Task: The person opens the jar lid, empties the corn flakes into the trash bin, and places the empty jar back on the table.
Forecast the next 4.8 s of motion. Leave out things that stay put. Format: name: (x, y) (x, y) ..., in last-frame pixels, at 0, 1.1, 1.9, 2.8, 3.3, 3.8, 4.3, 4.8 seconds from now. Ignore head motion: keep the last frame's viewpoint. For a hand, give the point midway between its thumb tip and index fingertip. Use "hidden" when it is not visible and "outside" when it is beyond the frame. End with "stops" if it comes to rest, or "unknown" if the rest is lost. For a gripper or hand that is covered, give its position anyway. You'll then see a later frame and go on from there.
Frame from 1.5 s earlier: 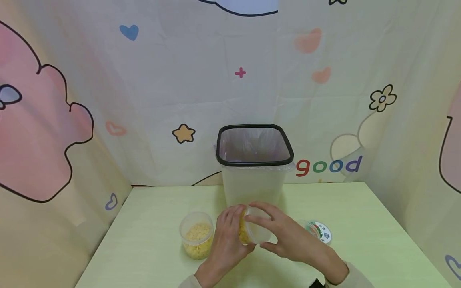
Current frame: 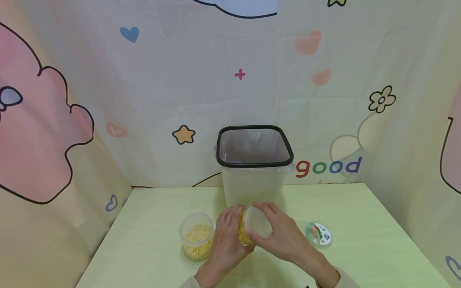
clear plastic corn flakes jar: (243, 226) (242, 226) (240, 227) (240, 225) (240, 221) (231, 214) (225, 210) (223, 208)
round translucent plastic lid: (258, 224) (257, 223) (256, 224) (254, 225) (261, 221) (270, 226) (268, 236) (265, 245)
left hand: (250, 220) (250, 220) (247, 218) (248, 218) (243, 215) (233, 208) (227, 205) (226, 204)
right hand: (250, 214) (251, 209) (246, 217) (247, 222) (254, 220) (261, 222) (260, 233) (256, 243)

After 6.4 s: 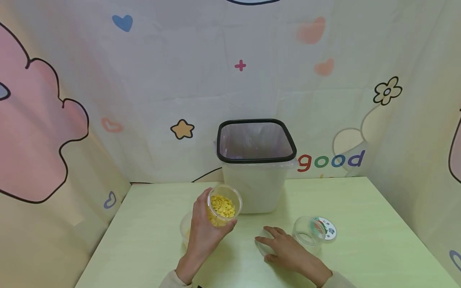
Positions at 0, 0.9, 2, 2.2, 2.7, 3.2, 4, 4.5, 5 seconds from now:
clear plastic corn flakes jar: (223, 206) (219, 206) (215, 192) (214, 188) (212, 171) (212, 159) (215, 142) (216, 136) (219, 132)
left hand: (226, 201) (223, 201) (218, 188) (217, 184) (214, 169) (214, 157) (216, 142) (218, 136) (221, 133)
right hand: (260, 242) (254, 234) (260, 206) (262, 199) (270, 177) (276, 159) (274, 143) (274, 136) (277, 133)

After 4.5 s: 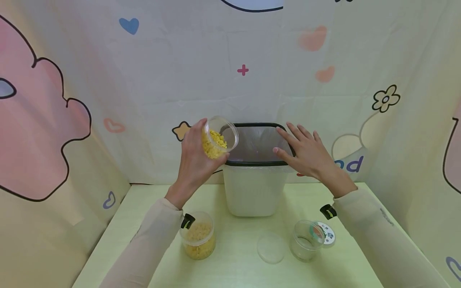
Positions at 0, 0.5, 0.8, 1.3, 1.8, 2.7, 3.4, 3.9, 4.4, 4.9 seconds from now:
clear plastic corn flakes jar: (218, 138) (221, 135) (222, 133) (224, 131) (226, 127) (234, 123) (238, 122) (239, 122) stops
left hand: (220, 138) (223, 135) (223, 133) (225, 132) (226, 129) (234, 124) (238, 123) (240, 123) stops
right hand: (275, 140) (278, 136) (280, 135) (284, 137) (286, 140) stops

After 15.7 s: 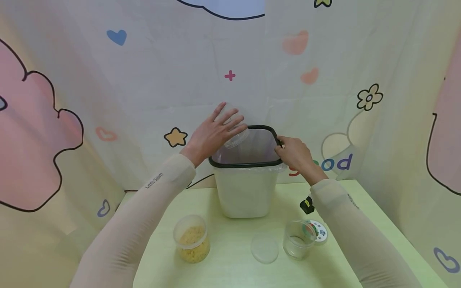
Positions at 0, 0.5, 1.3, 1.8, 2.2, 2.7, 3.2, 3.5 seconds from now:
clear plastic corn flakes jar: (232, 131) (231, 128) (226, 125) (228, 129) (228, 134) (226, 142) (223, 150) (222, 156)
left hand: (230, 135) (231, 132) (226, 126) (222, 127) (221, 133) (219, 142) (217, 152) (217, 157)
right hand: (276, 142) (276, 141) (274, 136) (271, 139) (268, 142) (267, 149) (266, 154) (264, 160)

